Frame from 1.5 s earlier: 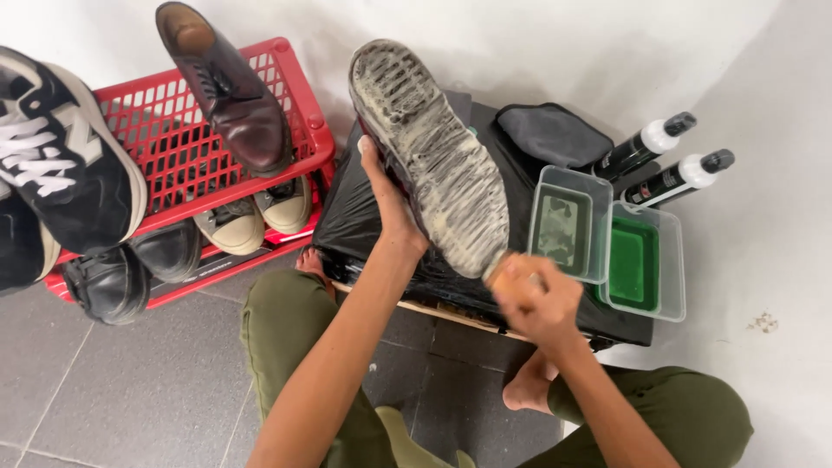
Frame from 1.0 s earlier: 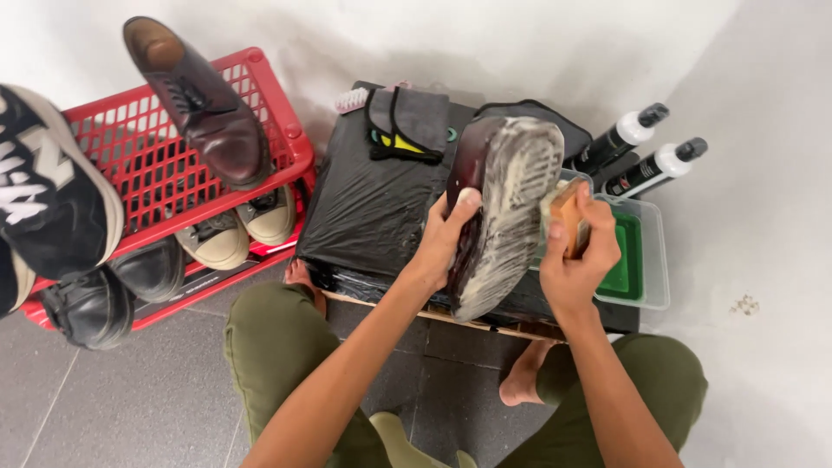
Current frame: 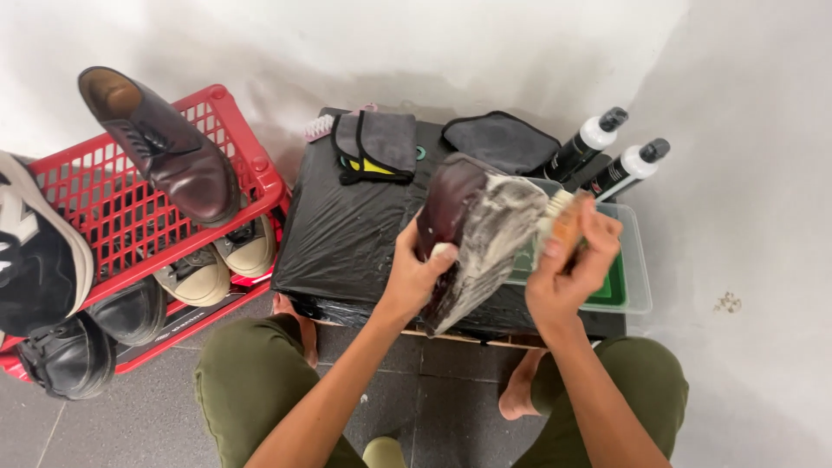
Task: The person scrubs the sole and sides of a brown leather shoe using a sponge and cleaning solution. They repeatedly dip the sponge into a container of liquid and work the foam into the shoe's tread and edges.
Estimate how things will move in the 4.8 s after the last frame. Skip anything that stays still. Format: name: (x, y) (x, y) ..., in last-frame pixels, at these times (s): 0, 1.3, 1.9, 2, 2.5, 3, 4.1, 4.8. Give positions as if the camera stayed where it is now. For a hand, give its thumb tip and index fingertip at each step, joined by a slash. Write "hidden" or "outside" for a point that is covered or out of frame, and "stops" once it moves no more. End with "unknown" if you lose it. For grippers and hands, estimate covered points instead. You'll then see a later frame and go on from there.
soapy brown leather shoe: (474, 238) (478, 226) (478, 226) (477, 226) (469, 227) (467, 229) (467, 234) (456, 228)
wooden scrub brush: (562, 226) (541, 256) (562, 229) (560, 230) (536, 232) (521, 225) (533, 218) (531, 205)
left hand: (457, 243)/(451, 197) (471, 251)/(444, 207) (471, 247)/(445, 207) (471, 246)/(445, 201) (454, 218)/(446, 189) (422, 213)/(432, 190) (455, 254)/(442, 203) (453, 228)/(420, 188)
right hand: (554, 242)/(585, 206) (533, 278)/(563, 239) (566, 240)/(584, 204) (566, 244)/(584, 204) (540, 247)/(553, 209) (534, 215)/(534, 180) (534, 225)/(547, 195) (513, 220)/(542, 172)

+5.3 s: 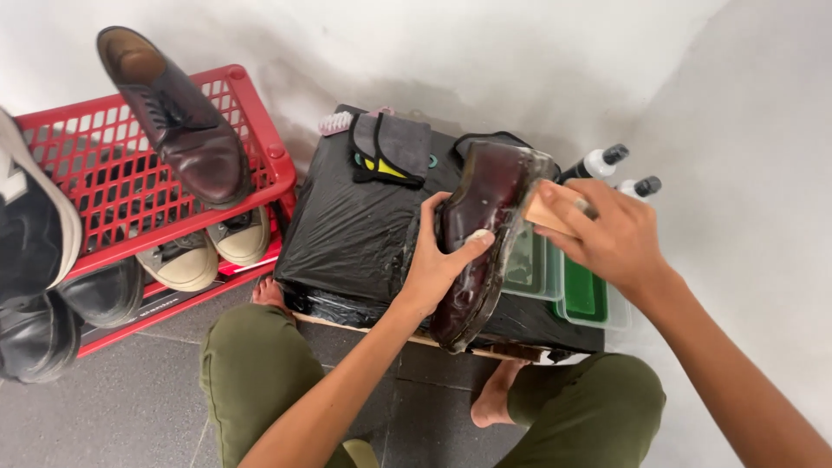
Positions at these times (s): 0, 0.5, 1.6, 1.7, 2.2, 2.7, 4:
soapy brown leather shoe: (485, 234) (475, 232) (482, 238) (481, 238) (467, 227) (430, 219) (429, 217)
wooden scrub brush: (554, 209) (516, 269) (561, 229) (567, 211) (507, 297) (489, 310) (474, 324)
left hand: (499, 236)/(457, 192) (488, 225)/(447, 184) (495, 244)/(459, 187) (496, 244)/(459, 189) (476, 223)/(436, 179) (439, 186)/(398, 178) (429, 187)/(389, 187)
right hand: (540, 226)/(542, 193) (512, 286)/(506, 268) (538, 250)/(541, 236) (553, 225)/(556, 205) (495, 315)/(492, 300) (478, 324)/(478, 308) (467, 334)/(470, 329)

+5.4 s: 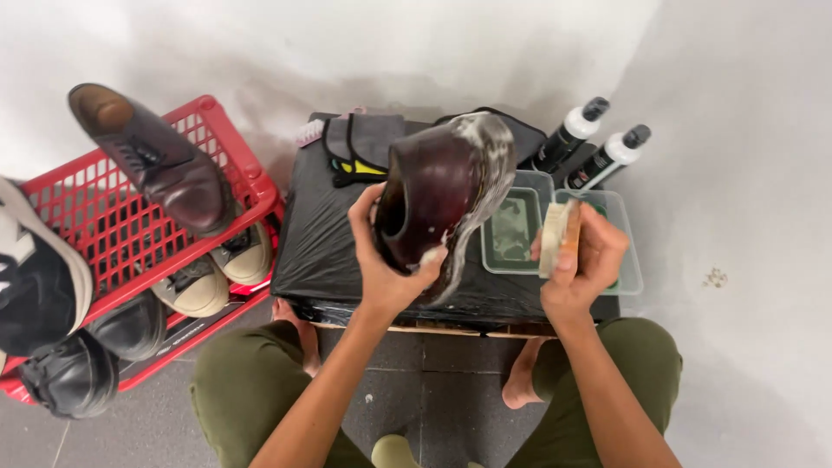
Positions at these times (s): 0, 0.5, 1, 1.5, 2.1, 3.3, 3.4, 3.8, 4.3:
soapy brown leather shoe: (445, 198) (483, 201) (475, 195) (484, 209) (493, 217) (439, 207) (443, 211) (406, 193) (454, 174)
wooden scrub brush: (560, 239) (533, 237) (523, 235) (545, 235) (558, 241) (526, 235) (518, 236) (516, 230) (528, 245)
left hand: (444, 254)/(373, 186) (480, 244)/(446, 186) (509, 222)/(465, 187) (474, 124)/(503, 158) (511, 224)/(507, 211) (491, 226)/(484, 246) (489, 228)/(481, 253) (503, 249)/(489, 230) (483, 266)/(475, 265)
right hand: (567, 256)/(584, 207) (561, 218)/(543, 194) (558, 213)/(544, 191) (583, 225)/(563, 192) (599, 233)/(572, 196) (554, 218)/(530, 205) (537, 223)/(512, 223) (516, 244)/(534, 198) (539, 260)/(547, 210)

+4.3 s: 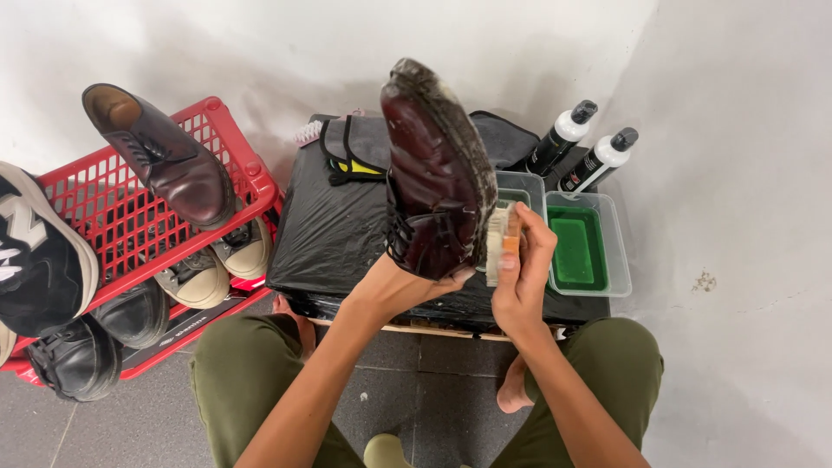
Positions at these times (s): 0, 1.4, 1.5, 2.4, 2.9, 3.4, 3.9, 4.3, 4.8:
soapy brown leather shoe: (437, 175) (426, 194) (425, 199) (417, 208) (410, 217) (413, 211) (414, 207) (412, 195) (416, 205)
wooden scrub brush: (503, 243) (505, 246) (510, 240) (508, 171) (521, 159) (533, 155) (566, 50) (485, 188) (476, 219)
left hand: (464, 265)/(456, 264) (419, 218)/(410, 190) (420, 220)/(414, 188) (397, 238)/(408, 205) (370, 253)/(397, 246) (391, 266)/(406, 248) (386, 245)/(399, 236) (380, 203)/(377, 191) (375, 193)/(404, 197)
right hand: (513, 257)/(522, 210) (498, 262)/(511, 221) (497, 263)/(510, 228) (489, 194)/(496, 157) (507, 190)/(511, 163) (519, 190)/(508, 154) (568, 42)/(564, 61) (525, 160)/(480, 142) (472, 199)/(472, 191)

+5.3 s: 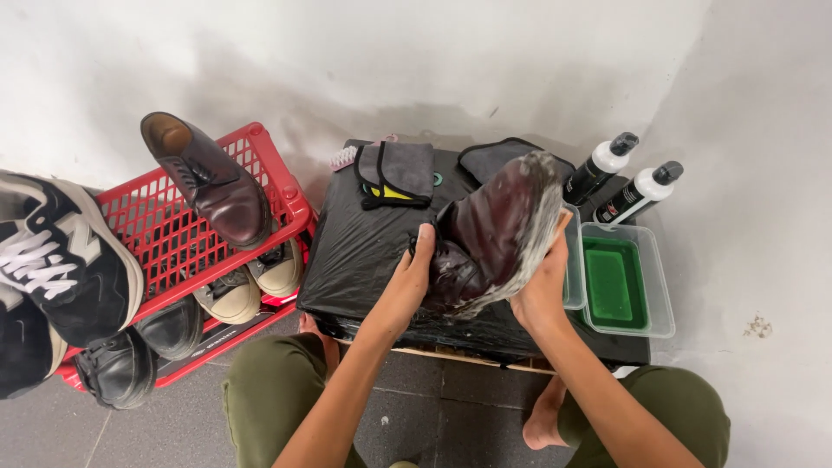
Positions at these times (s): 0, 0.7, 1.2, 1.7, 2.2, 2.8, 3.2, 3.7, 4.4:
soapy brown leather shoe: (491, 237) (453, 237) (440, 232) (413, 227) (402, 219) (463, 233) (467, 223) (484, 232) (468, 227)
wooden scrub brush: (560, 224) (568, 203) (561, 214) (544, 229) (538, 238) (573, 236) (535, 231) (525, 237) (511, 244)
left hand: (432, 227)/(420, 223) (401, 242)/(404, 218) (408, 227)/(374, 225) (384, 230)/(391, 252) (384, 226)/(363, 251) (395, 217)/(376, 241) (405, 223)/(435, 224) (420, 232)/(452, 230) (496, 305)/(431, 217)
right hand: (507, 229)/(525, 194) (558, 207)/(563, 167) (557, 199)/(559, 163) (552, 246)/(557, 192) (545, 254)/(543, 204) (580, 263)/(600, 207) (526, 227)/(546, 175) (500, 303)/(509, 202) (470, 257)/(502, 215)

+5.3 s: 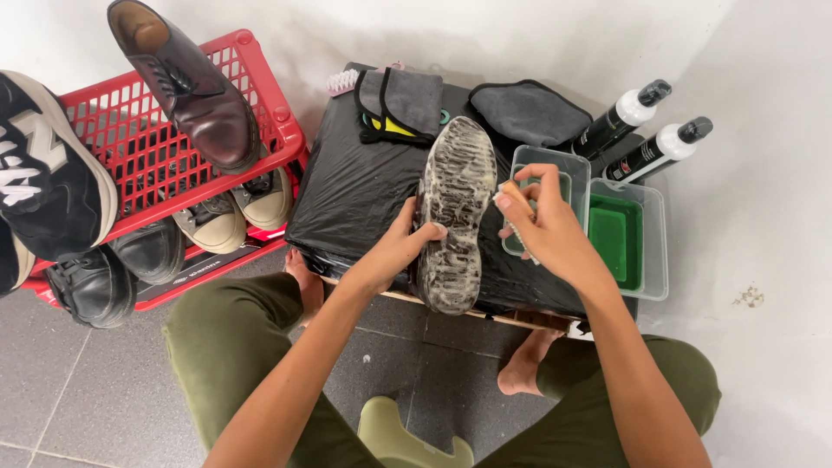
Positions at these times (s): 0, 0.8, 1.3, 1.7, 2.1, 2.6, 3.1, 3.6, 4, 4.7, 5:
soapy brown leather shoe: (454, 214) (448, 195) (464, 219) (471, 207) (479, 200) (472, 197) (478, 203) (483, 205) (494, 225) (498, 231) (495, 219)
wooden scrub brush: (516, 214) (475, 197) (496, 196) (490, 195) (506, 177) (502, 215) (487, 252) (478, 261) (485, 219) (545, 136) (555, 133)
left hand: (459, 224)/(422, 193) (449, 214)/(417, 179) (452, 240)/(423, 203) (459, 232)/(425, 196) (466, 228)/(433, 192) (461, 221)/(425, 186) (413, 190)/(448, 185) (428, 191)/(437, 212) (450, 207)/(452, 207) (449, 216)/(465, 228) (444, 212)/(459, 227)
right hand: (501, 201)/(516, 182) (467, 203)/(482, 195) (492, 205)/(499, 186) (480, 204)/(489, 187) (499, 188)/(501, 166) (490, 221)/(492, 200) (470, 264)/(473, 249) (460, 279)/(463, 260) (468, 222)/(476, 209) (528, 137)/(542, 128) (535, 130)/(551, 130)

